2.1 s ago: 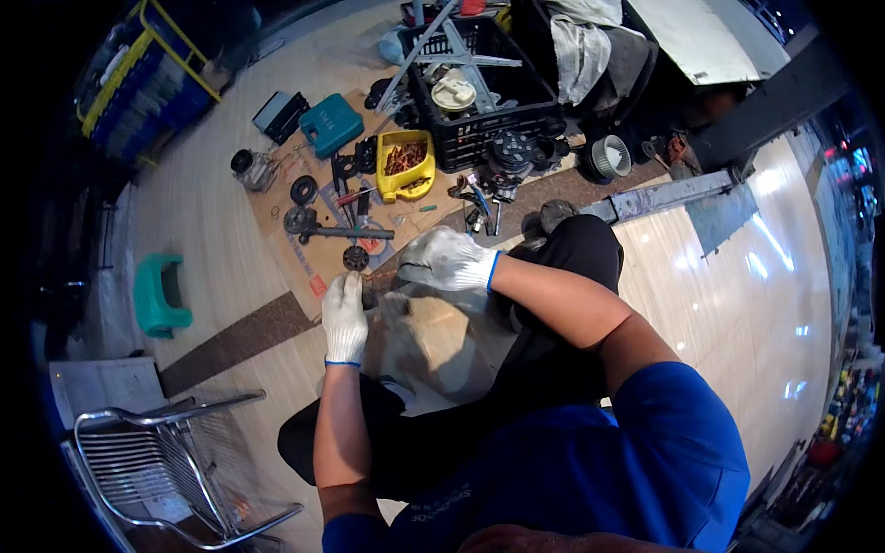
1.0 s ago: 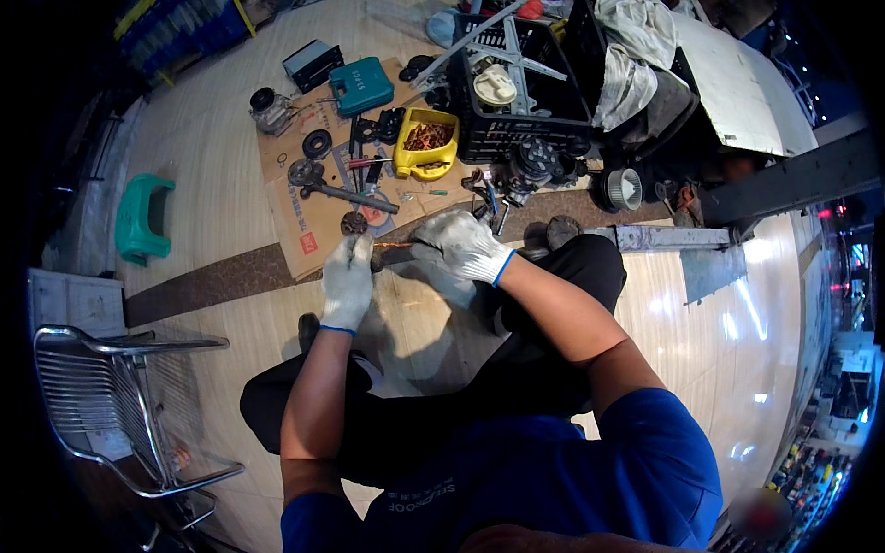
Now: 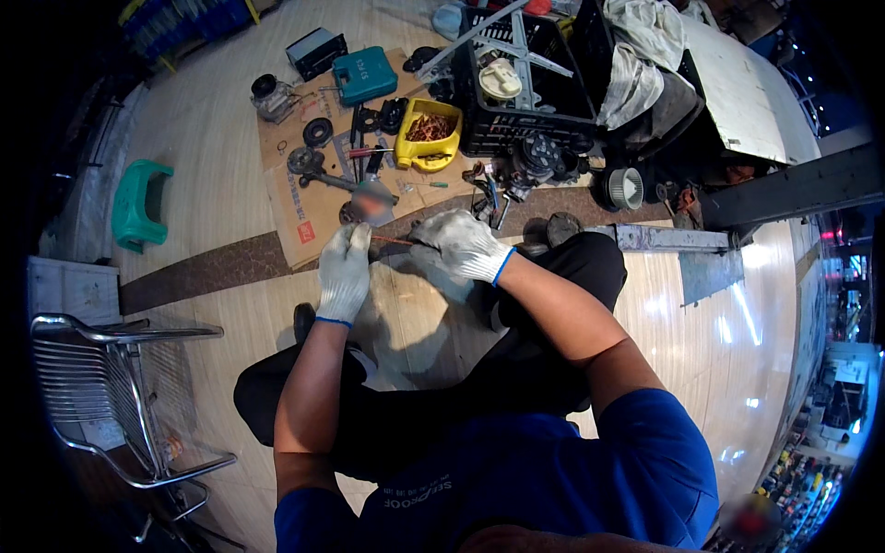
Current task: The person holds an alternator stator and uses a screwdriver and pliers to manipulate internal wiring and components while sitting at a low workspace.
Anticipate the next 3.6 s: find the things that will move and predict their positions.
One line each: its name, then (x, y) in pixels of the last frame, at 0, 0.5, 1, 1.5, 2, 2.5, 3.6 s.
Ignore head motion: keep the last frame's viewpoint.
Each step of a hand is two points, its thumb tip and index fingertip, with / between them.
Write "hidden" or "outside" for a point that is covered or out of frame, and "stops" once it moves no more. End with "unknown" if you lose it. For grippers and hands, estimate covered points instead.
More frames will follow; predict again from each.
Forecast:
twisted copper wire: (391, 241) (391, 249) (391, 261) hidden hidden hidden hidden
left hand: (365, 228)/(360, 230) (365, 229)/(365, 236) (370, 239)/(370, 241) (354, 252)/(353, 243) (367, 253)/(362, 247) (371, 258)/(365, 249) (389, 274)/(383, 252)
right hand: (418, 253)/(422, 239) (413, 262)/(427, 253) (413, 280)/(421, 270) (455, 229)/(457, 231) (422, 139)/(431, 145) (431, 137)/(443, 136) (374, 147)/(379, 149)

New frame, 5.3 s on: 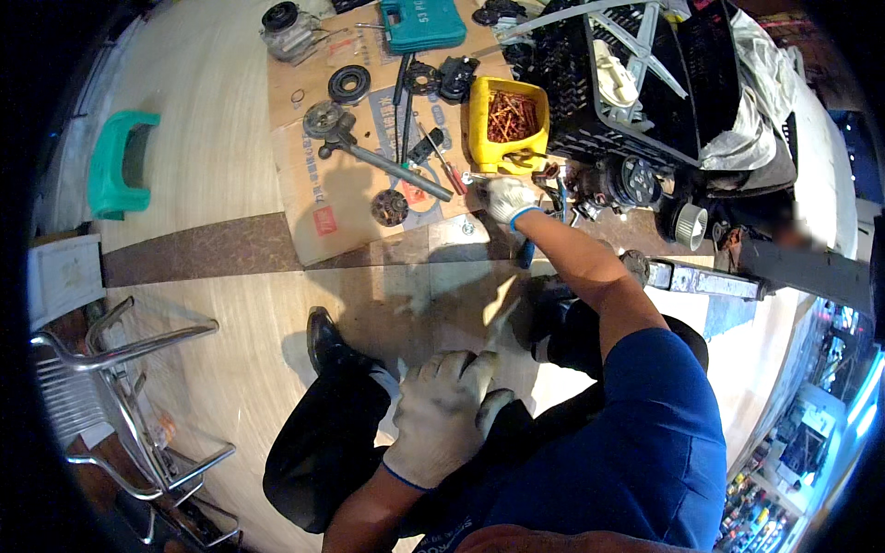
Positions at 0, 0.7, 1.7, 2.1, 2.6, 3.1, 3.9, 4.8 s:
round motor armature with copper windings: (390, 207) (390, 207) (390, 207) (390, 207) (379, 207) (402, 248) (433, 344) (408, 327)
left hand: (503, 398)/(494, 361) (486, 387)/(471, 361) (130, 368)/(148, 299) (141, 332)/(168, 280) (176, 353)/(197, 308) (210, 330)/(221, 288) (345, 324)/(426, 289) (330, 320)/(405, 274)
right hand: (487, 193)/(491, 191) (494, 200)/(495, 193) (499, 332)/(505, 318) (432, 279)/(446, 265) (394, 203)/(401, 183) (410, 268)/(409, 219) (531, 323)/(546, 254) (488, 366)/(483, 322)

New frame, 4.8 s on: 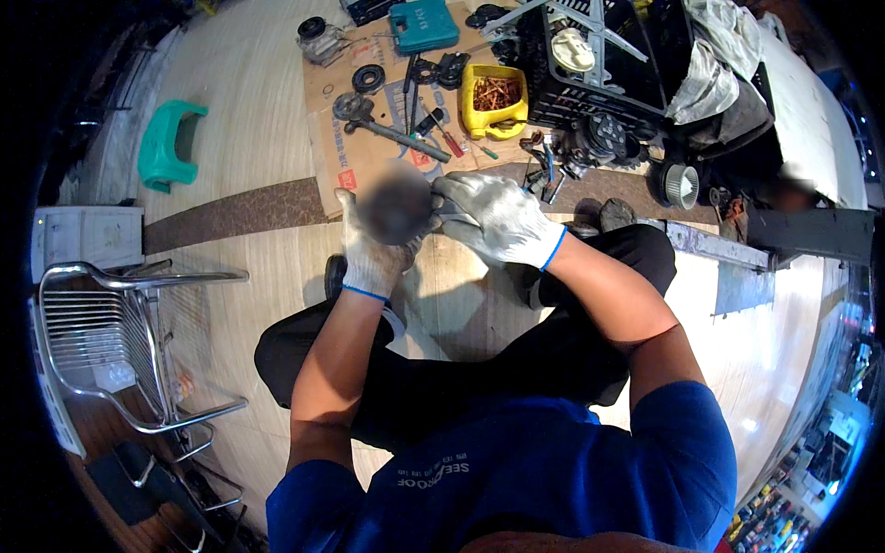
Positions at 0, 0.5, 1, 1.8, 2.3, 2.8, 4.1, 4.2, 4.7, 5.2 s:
round motor armature with copper windings: (397, 209) (389, 205) (394, 197) (400, 198) (401, 198) (401, 196) (416, 203) (419, 203) (426, 208) (436, 211)
left hand: (340, 195)/(400, 176) (328, 196)/(393, 172) (334, 188)/(402, 169) (342, 191)/(391, 166) (344, 189)/(394, 166) (342, 191)/(392, 169) (372, 184)/(409, 171) (373, 184)/(408, 171) (378, 186)/(420, 176) (387, 185)/(432, 180)
right hand: (451, 227)/(444, 186) (450, 223)/(447, 182) (457, 220)/(446, 179) (455, 222)/(449, 180) (454, 224)/(447, 180) (452, 224)/(442, 177) (450, 228)/(443, 172) (449, 228)/(441, 173) (451, 233)/(442, 169) (461, 237)/(460, 158)

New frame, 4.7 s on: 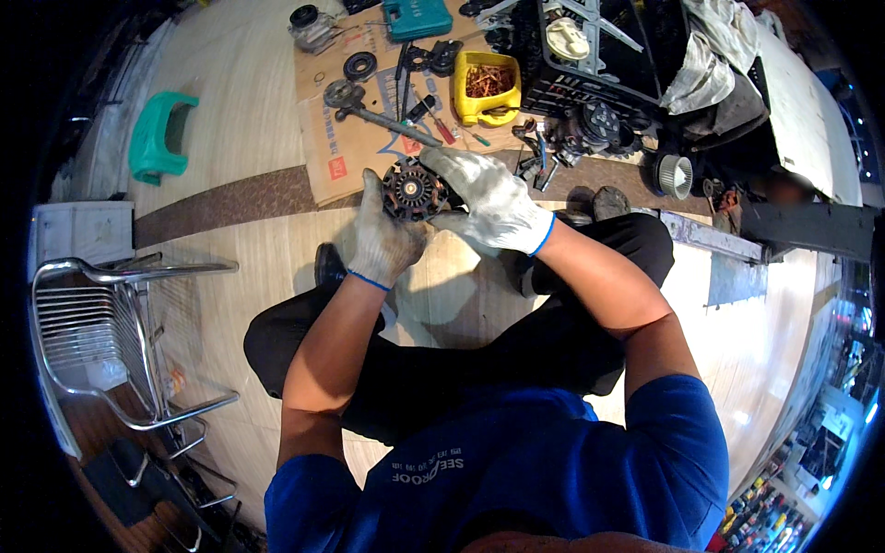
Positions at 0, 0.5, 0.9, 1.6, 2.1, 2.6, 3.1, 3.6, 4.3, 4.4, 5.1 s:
round motor armature with copper windings: (413, 189) (424, 192) (427, 194) (405, 192) (339, 168) (324, 180) (345, 184) (345, 165) (357, 157) (356, 156) (351, 154)
yellow and black handled pliers: (498, 112) (498, 112) (498, 112) (498, 112) (498, 112) (498, 112) (480, 112) (487, 108) (397, 206) (395, 209) (421, 176)
left hand: (366, 172)/(409, 161) (374, 170)/(420, 165) (382, 171)/(417, 166) (356, 181)/(402, 166) (279, 165)/(335, 132) (266, 183)/(319, 149) (283, 187)/(333, 158) (285, 175)/(338, 143) (295, 161)/(344, 125) (295, 159)/(344, 124) (294, 157)/(349, 117)
right hand: (441, 218)/(430, 152) (451, 221)/(449, 140) (459, 227)/(450, 142) (474, 174)/(472, 108) (494, 203)/(501, 190) (509, 154)/(517, 155) (498, 119)/(503, 119) (511, 114)/(512, 113) (440, 176)/(440, 177) (439, 181)/(436, 184) (441, 176)/(444, 138)

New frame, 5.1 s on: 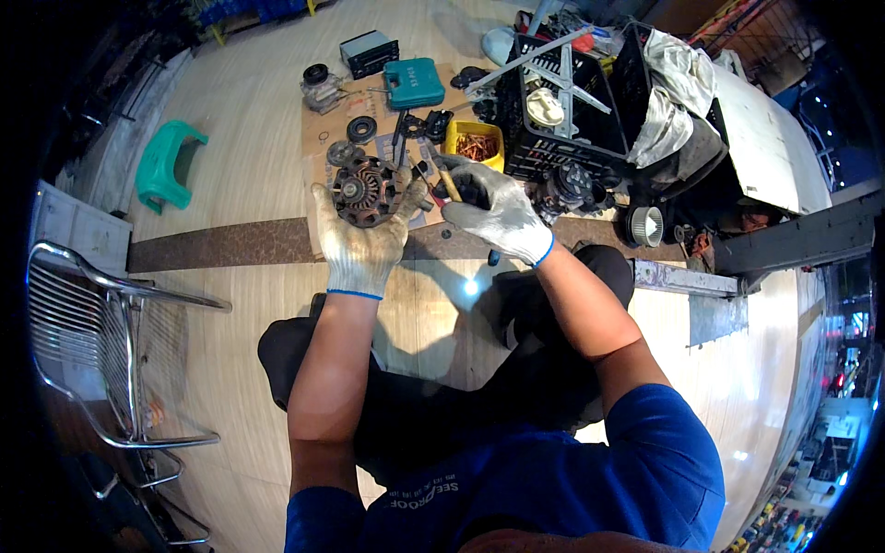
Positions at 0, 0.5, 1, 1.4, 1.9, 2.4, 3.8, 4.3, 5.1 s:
round motor armature with copper windings: (366, 192) (364, 187) (380, 192) (371, 191) (385, 193) (393, 196) (398, 205) (401, 209) (401, 214)
yellow and black handled pliers: (447, 181) (435, 222) (427, 234) (439, 211) (443, 207) (443, 209) (451, 202) (452, 204) (456, 208)
left hand: (318, 187)/(367, 161) (312, 186)/(363, 155) (331, 177)/(369, 162) (325, 179)/(358, 161) (343, 181)/(375, 166) (351, 180)/(376, 168) (355, 178)/(390, 177) (361, 176)/(401, 186) (364, 176)/(401, 186)
right hand: (445, 210)/(447, 182) (452, 206)/(428, 214) (425, 252)/(412, 253) (450, 240)/(448, 206) (461, 208)/(448, 169) (461, 210)/(449, 172) (471, 194)/(461, 167) stops

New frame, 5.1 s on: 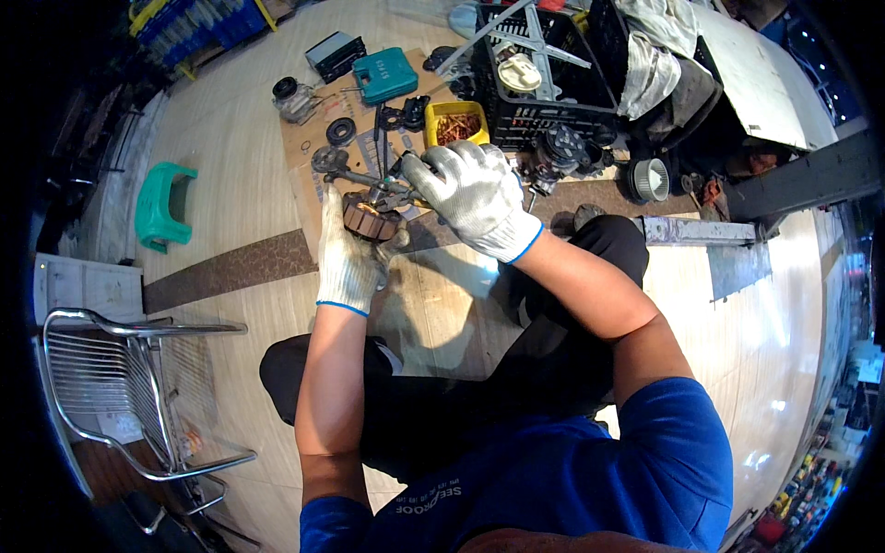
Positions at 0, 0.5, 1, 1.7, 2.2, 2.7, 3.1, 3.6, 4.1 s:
yellow and black handled pliers: (416, 202) (418, 203) (416, 206) (420, 205) (421, 205) (423, 206) (420, 212) (434, 231) (434, 232)
left hand: (326, 186)/(368, 187) (325, 188)/(372, 189) (328, 189)/(375, 192) (332, 189)/(381, 192) (332, 190)/(379, 193) (342, 193)/(378, 198) (340, 192)/(376, 192) (339, 194)/(354, 176) (351, 198)/(356, 170)
right hand: (434, 188)/(415, 162) (435, 188)/(418, 164) (434, 194)/(419, 169) (437, 194)/(423, 167) (437, 194)/(424, 170) (439, 191)/(429, 166) (440, 198)/(430, 168) (457, 255)/(448, 232) (457, 259)/(449, 233)

